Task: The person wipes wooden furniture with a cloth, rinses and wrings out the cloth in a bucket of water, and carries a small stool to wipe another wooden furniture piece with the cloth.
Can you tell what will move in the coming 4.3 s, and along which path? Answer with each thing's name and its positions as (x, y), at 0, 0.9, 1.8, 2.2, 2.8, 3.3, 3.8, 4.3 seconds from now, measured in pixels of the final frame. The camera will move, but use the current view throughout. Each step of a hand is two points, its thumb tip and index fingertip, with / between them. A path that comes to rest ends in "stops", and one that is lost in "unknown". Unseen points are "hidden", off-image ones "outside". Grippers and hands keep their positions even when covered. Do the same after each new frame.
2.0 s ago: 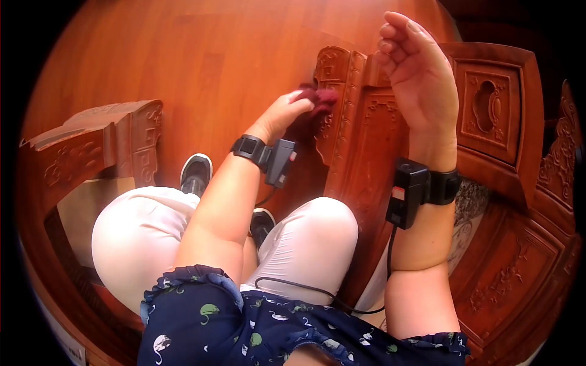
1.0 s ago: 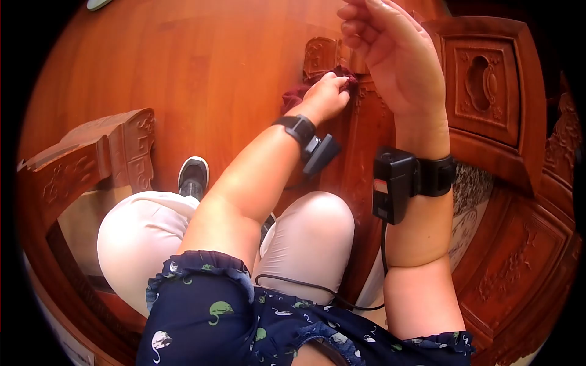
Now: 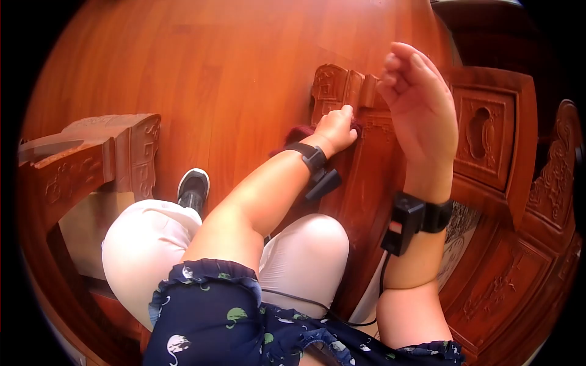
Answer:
dark red cloth: (307, 135) (309, 76) (343, 92) (322, 92) (322, 133) (314, 143) (310, 161) (254, 133)
left hand: (354, 131)/(346, 119) (360, 79)/(357, 75) (349, 90)/(340, 83) (375, 105)/(370, 94) (333, 154)/(335, 146) (314, 135)/(314, 134) (316, 127)/(314, 122) (242, 114)/(246, 93)
right hand: (419, 62)/(397, 47) (438, 65)/(417, 47) (438, 65)/(421, 49) (442, 66)/(424, 52) (436, 62)/(414, 50) (434, 63)/(411, 51) (431, 64)/(411, 51) (367, 88)/(360, 76)

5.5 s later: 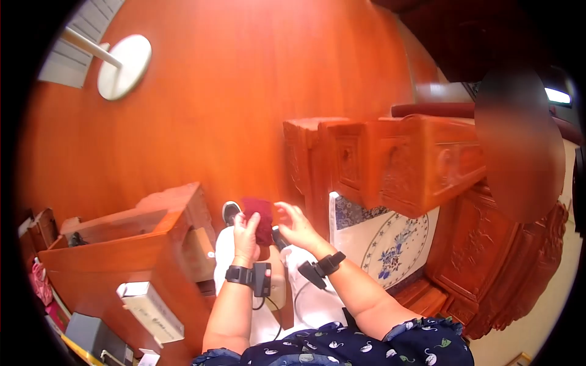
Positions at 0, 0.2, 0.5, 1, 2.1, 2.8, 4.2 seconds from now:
dark red cloth: (259, 218) (260, 232) (241, 274) hidden hidden hidden hidden
left hand: (256, 214)/(253, 209) (255, 242)/(250, 221) (225, 361)/(228, 242) unknown
right hand: (278, 226)/(276, 204) (290, 255)/(281, 206) (253, 291)/(262, 181) outside unknown

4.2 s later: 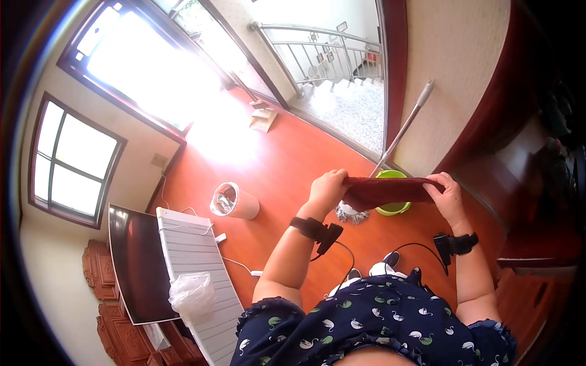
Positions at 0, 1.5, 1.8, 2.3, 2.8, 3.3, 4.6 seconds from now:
dark red cloth: (389, 191) (384, 202) (379, 194) (383, 208) (417, 177) (396, 193) (401, 194)
left hand: (350, 184)/(344, 181) (391, 213)/(388, 189) (383, 208)/(384, 185) (376, 185)/(381, 184) (408, 173)/(409, 169) (390, 188)/(390, 186) (398, 188)/(398, 189)
right hand: (426, 185)/(428, 180) (390, 202)/(383, 189) (393, 202)/(381, 187) (436, 212)/(429, 208) (441, 236)/(436, 235) (413, 219)/(411, 217) (398, 220)/(396, 218)

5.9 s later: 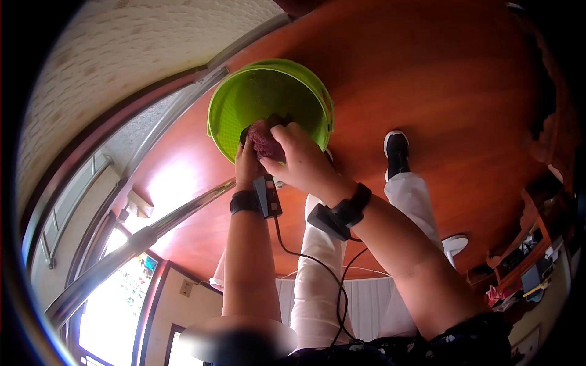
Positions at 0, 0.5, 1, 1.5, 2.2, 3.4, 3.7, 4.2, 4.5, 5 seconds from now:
dark red cloth: (265, 139) (270, 121) (270, 146) (250, 149) (260, 115) (267, 143) (261, 140) (259, 127) (262, 126) (257, 121)
left hand: (253, 136)/(256, 132) (268, 136)/(260, 127) (240, 130)/(272, 129) (251, 137)/(262, 138) (235, 129)/(246, 123) (250, 128)/(273, 126) (252, 133)/(267, 131) (230, 123)/(241, 124) (228, 121)/(239, 116) (245, 130)/(235, 112)
right hand: (266, 160)/(275, 138) (274, 126)/(275, 118) (257, 145)/(265, 141) (246, 159)/(247, 136) (266, 102)/(282, 96) (258, 150)/(266, 132) (258, 140)/(259, 130) (271, 109)/(283, 114) (284, 121)/(281, 109) (303, 154)/(299, 128)

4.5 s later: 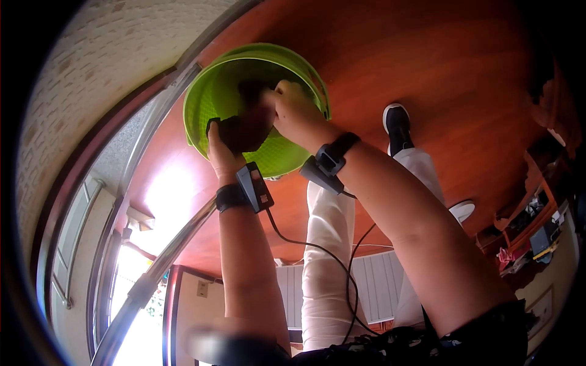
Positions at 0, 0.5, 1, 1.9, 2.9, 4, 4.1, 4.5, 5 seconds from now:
dark red cloth: (246, 124) (239, 121) (263, 113) (258, 123) (260, 193) (255, 153) (255, 158) (253, 150) (258, 166)
left hand: (207, 124)/(219, 116) (226, 135)/(211, 116) (249, 110)/(238, 97) (243, 152)/(225, 144) (250, 226)/(239, 210) (240, 164)/(258, 158) (247, 166)/(265, 155) (213, 164)/(259, 142) (234, 184)/(262, 154)
right hand: (271, 114)/(265, 101) (299, 153)/(289, 124) (365, 170)/(361, 161) (363, 180)/(360, 160) (268, 135)/(265, 130) (245, 120)/(248, 100) (244, 157)/(242, 120) (271, 200)/(248, 187) (246, 174)/(263, 98)

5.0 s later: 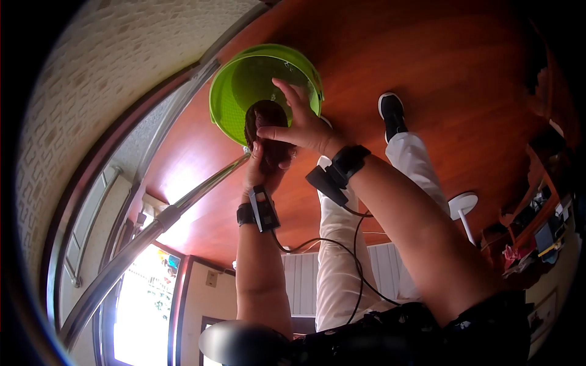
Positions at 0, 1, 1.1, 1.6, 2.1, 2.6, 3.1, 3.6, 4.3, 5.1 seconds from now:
dark red cloth: (268, 131) (262, 129) (268, 142) (270, 145) (270, 145) hidden hidden hidden (258, 243) hidden
left hand: (249, 142)/(271, 124) (290, 137)/(267, 130) (285, 142)/(278, 140) (248, 147)/(283, 144) (290, 143)/(286, 148) (287, 143)/(279, 125) (290, 160)/(282, 136) (294, 156)/(275, 144) (278, 260)/(236, 229) unknown
right hand: (259, 133)/(272, 81) (261, 120)/(263, 109) (256, 134)/(255, 119) (246, 125)/(239, 122) (248, 124)/(248, 121) (253, 130)/(253, 126) (239, 137)/(248, 138) (254, 133)/(253, 129) (244, 302)/(272, 195) unknown

